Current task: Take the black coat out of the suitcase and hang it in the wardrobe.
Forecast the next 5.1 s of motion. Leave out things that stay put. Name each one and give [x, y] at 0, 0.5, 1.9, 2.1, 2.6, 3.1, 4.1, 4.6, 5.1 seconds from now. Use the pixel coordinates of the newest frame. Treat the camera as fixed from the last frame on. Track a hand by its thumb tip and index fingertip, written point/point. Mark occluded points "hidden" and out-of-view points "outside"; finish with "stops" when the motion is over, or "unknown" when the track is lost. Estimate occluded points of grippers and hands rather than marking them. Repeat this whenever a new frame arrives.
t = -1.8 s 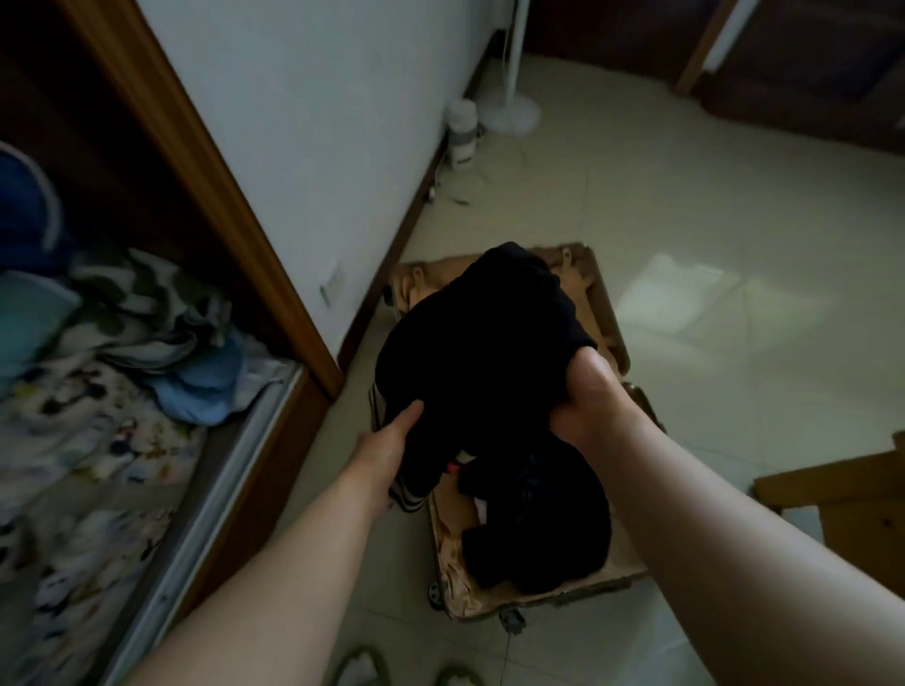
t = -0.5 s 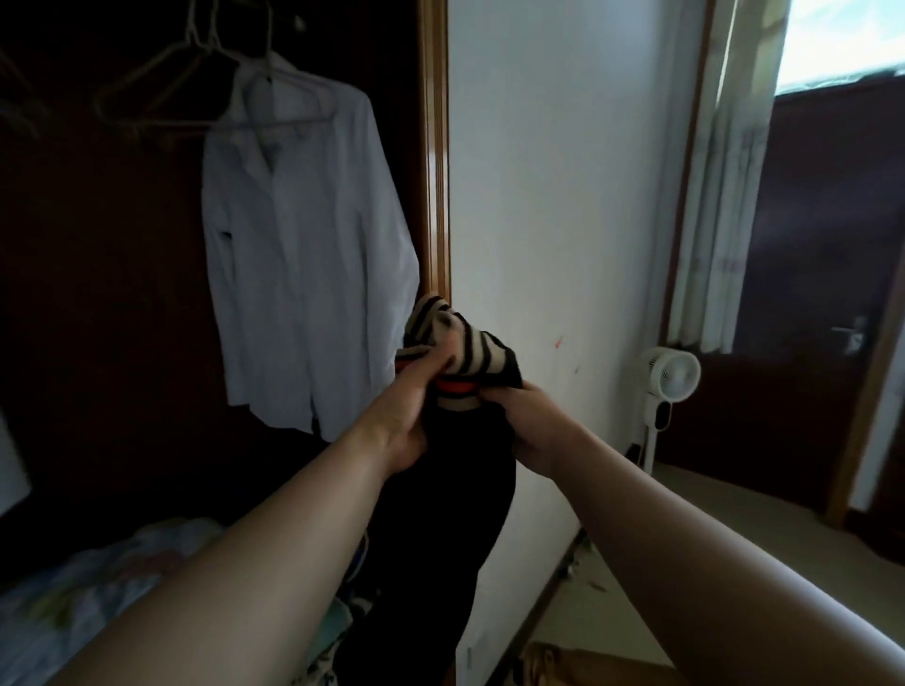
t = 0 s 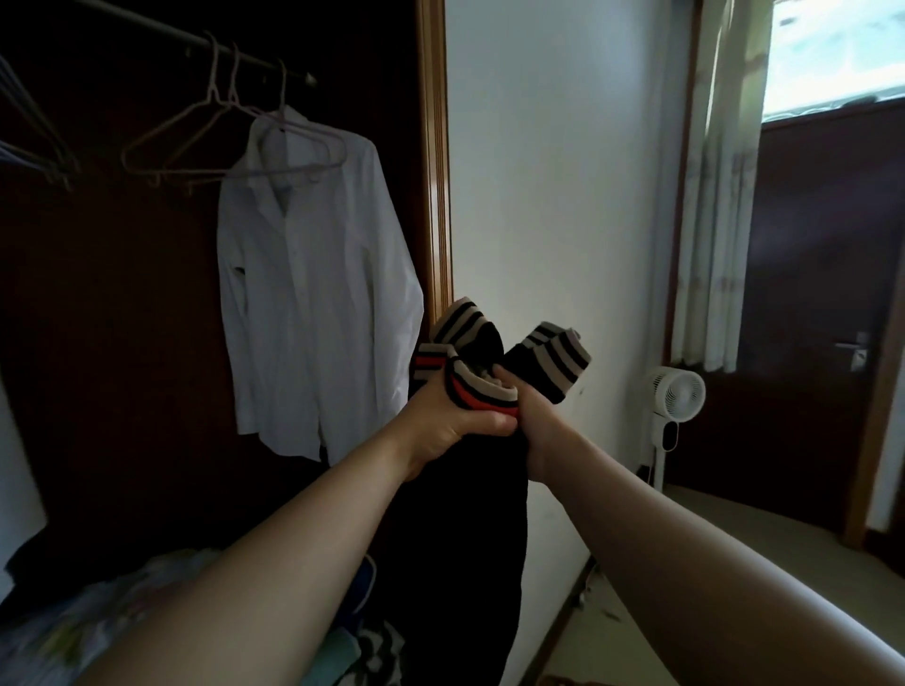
black garment with striped trim: [460, 502] [453, 493] [291, 340] [275, 318] [226, 287] [234, 298] [236, 308] [267, 300] [258, 298]
pink plastic hanger: [252, 153] [252, 153] [252, 153] [252, 153] [237, 145] [222, 107] [235, 104] [213, 98] [204, 108]
pink plastic hanger: [226, 141] [226, 141] [226, 141] [226, 141] [226, 141] [226, 141] [226, 141] [192, 130] [166, 124]
left hand: [516, 426]/[502, 378] [414, 356]/[438, 338] [263, 244]/[263, 235] [250, 233]/[234, 216] [231, 196]/[216, 202] [223, 202]/[201, 207] [221, 179]/[180, 187] [262, 183]/[247, 144] [244, 182]/[228, 148]
right hand: [492, 368]/[469, 388] [502, 392]/[513, 381] [252, 256]/[247, 250] [315, 162]/[317, 151] [308, 129]/[312, 137] [290, 113]/[291, 115] [286, 122]/[284, 126] [273, 116]/[265, 123] [260, 127]/[248, 130]

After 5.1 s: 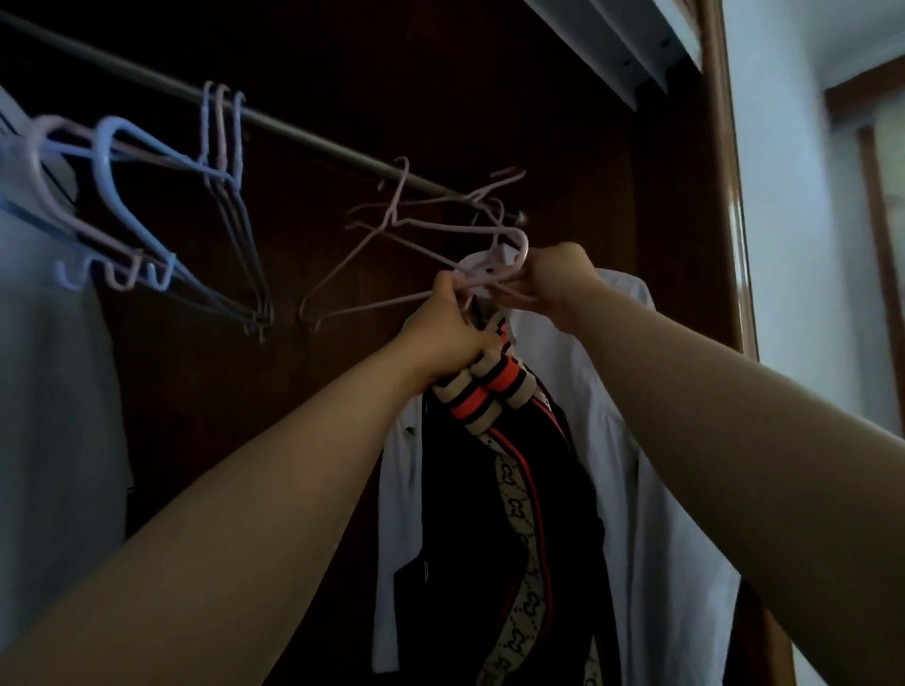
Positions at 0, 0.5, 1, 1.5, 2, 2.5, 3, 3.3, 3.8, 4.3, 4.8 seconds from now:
black garment with striped trim: [502, 516] [508, 581] outside outside hidden hidden outside outside hidden hidden outside
pink plastic hanger: [460, 243] [536, 271] [669, 372] outside hidden outside outside outside outside outside outside
pink plastic hanger: [403, 265] [421, 276] [413, 273] stops
left hand: [501, 335]/[478, 291] [508, 361]/[458, 298] [524, 483]/[533, 492] outside outside [715, 671]/[695, 621] outside outside outside outside [759, 548]/[702, 530]
right hand: [516, 263]/[505, 267] [606, 296]/[599, 304] [790, 399]/[764, 410] outside unknown

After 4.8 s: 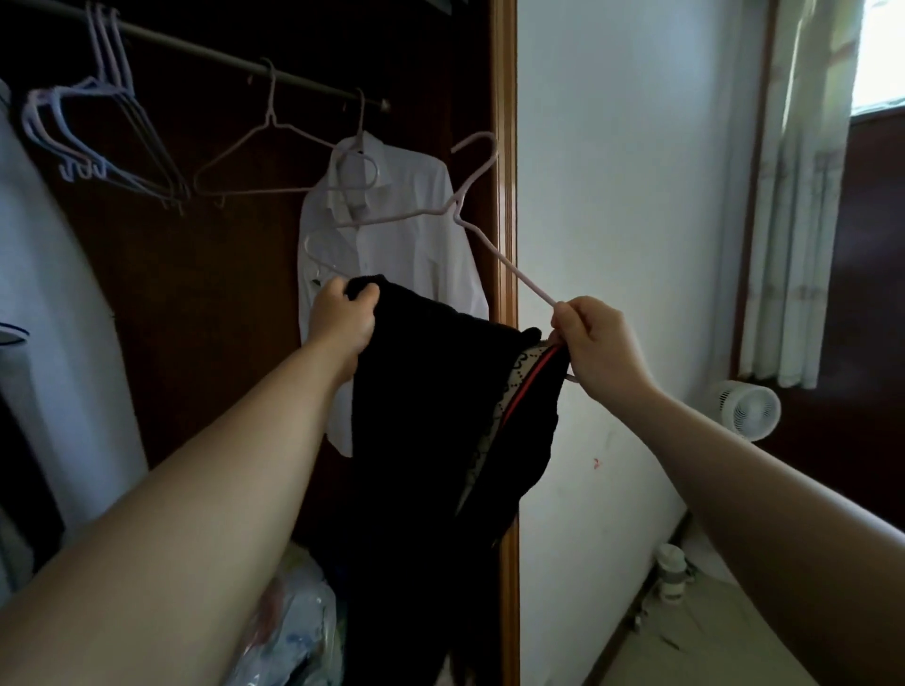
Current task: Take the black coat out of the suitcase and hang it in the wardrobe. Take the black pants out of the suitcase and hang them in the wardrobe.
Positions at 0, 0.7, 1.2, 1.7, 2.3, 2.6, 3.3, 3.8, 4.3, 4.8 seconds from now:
black garment with striped trim: [431, 453] [413, 479] [435, 414] [376, 306] [339, 264] [350, 278] [360, 290] stops
pink plastic hanger: [445, 269] [401, 290] [411, 276] [373, 189] [323, 143] [325, 163] [340, 170] [340, 170] hidden hidden
left hand: [371, 279]/[369, 281] [328, 324]/[324, 324] [354, 300]/[361, 302] [339, 188]/[350, 187] [305, 169]/[316, 177] [309, 172]/[318, 181] [328, 199]/[345, 211] [413, 287]/[425, 292] [522, 462]/[535, 471] outside
right hand: [563, 305]/[555, 330] [513, 307]/[507, 333] [484, 267]/[484, 293] [435, 180]/[436, 200] [383, 127]/[390, 142] [382, 144]/[390, 159] [419, 186]/[425, 181] [505, 282]/[503, 288] [640, 467]/[637, 475] outside

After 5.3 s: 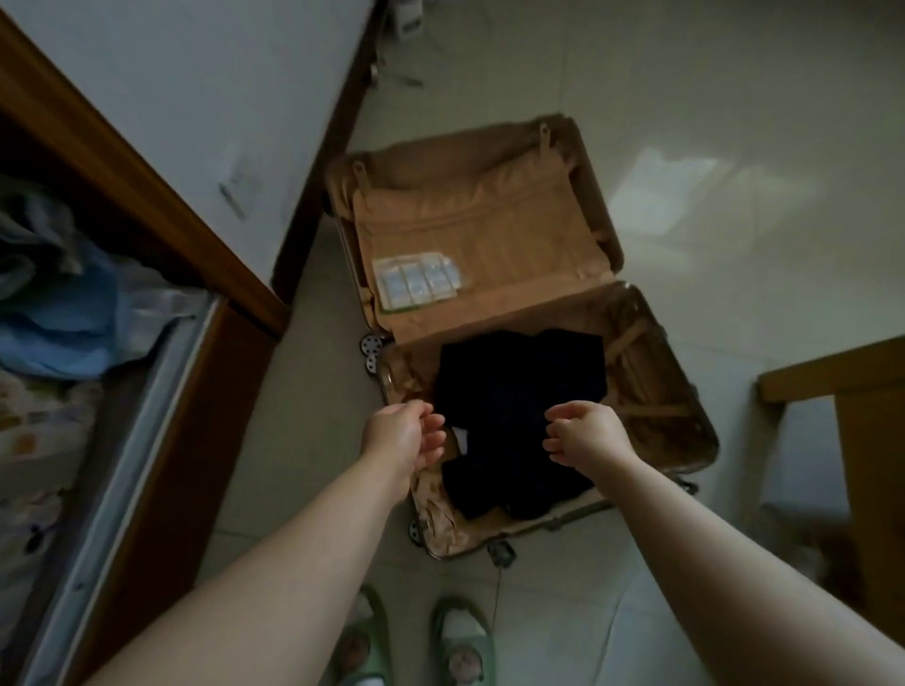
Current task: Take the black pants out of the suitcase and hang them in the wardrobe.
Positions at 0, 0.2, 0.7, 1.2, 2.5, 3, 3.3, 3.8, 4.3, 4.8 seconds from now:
plain black pants: [520, 389] [520, 389] [520, 389] [523, 393] [451, 204] hidden hidden hidden hidden hidden
left hand: [421, 406]/[433, 409] [439, 440]/[445, 439] [472, 433]/[438, 414] [474, 399]/[460, 389] [357, 162]/[332, 127] unknown
right hand: [561, 422]/[546, 418] [553, 462]/[541, 447] [528, 456]/[543, 425] [510, 442]/[538, 402] [575, 157]/[550, 120] unknown

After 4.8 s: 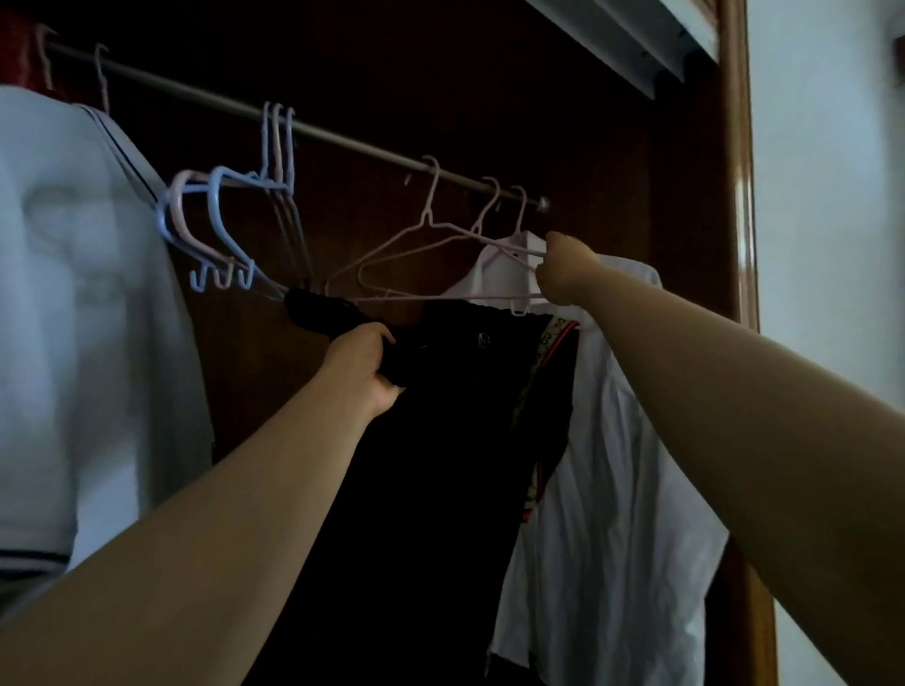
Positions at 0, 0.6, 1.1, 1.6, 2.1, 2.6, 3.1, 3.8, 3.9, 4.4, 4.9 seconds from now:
plain black pants: [403, 502] [404, 500] [500, 577] [519, 561] [547, 667] [575, 614] outside outside outside outside [495, 501]
pink plastic hanger: [431, 265] [440, 227] [492, 307] [470, 390] [557, 384] [632, 350] [708, 520] [857, 444] [818, 442] [617, 373] [496, 269]
left hand: [397, 349]/[398, 338] [407, 354]/[407, 343] [479, 368]/[492, 355] [574, 340]/[586, 338] [594, 389]/[590, 418] [572, 561]/[548, 538] [788, 547]/[762, 537] outside/[819, 634] outside/[846, 625] [589, 378]/[532, 366] [440, 323]/[427, 317]
right hand: [547, 266]/[546, 246] [518, 244]/[514, 256] [631, 357]/[622, 385] [715, 457]/[685, 461] [728, 417]/[726, 453] [797, 394]/[769, 426] outside outside outside [807, 385]/[801, 409] [607, 259]/[603, 276]

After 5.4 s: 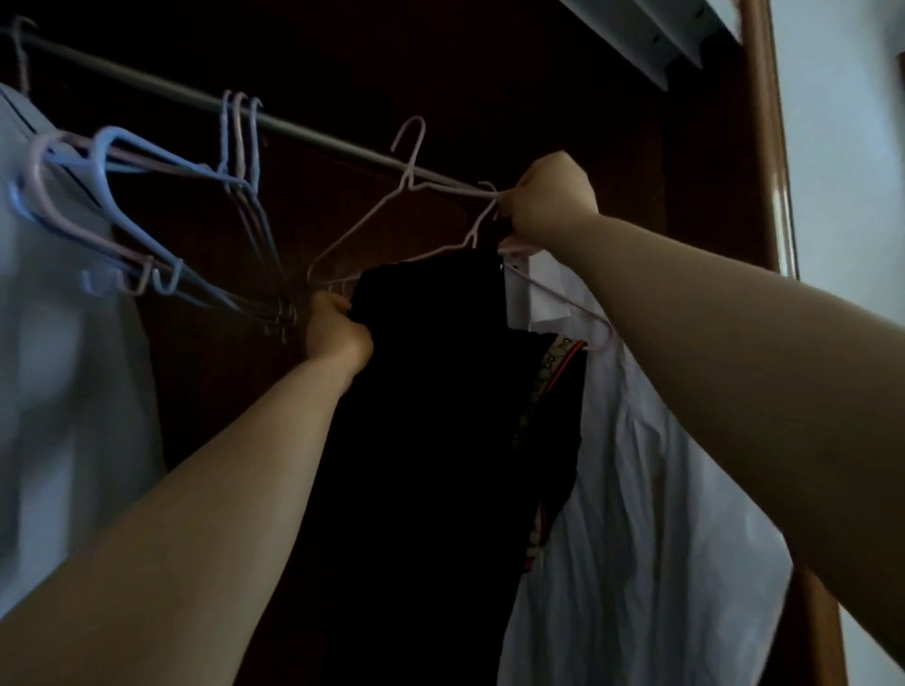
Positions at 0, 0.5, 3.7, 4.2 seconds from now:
plain black pants: [410, 467] [413, 504] [409, 533] [409, 533]
pink plastic hanger: [410, 226] [400, 269] [415, 275] [415, 275]
left hand: [349, 329]/[352, 315] [382, 343]/[360, 334] [655, 453]/[568, 440] outside
right hand: [505, 199]/[508, 209] [496, 249]/[495, 259] [781, 445]/[765, 435] outside

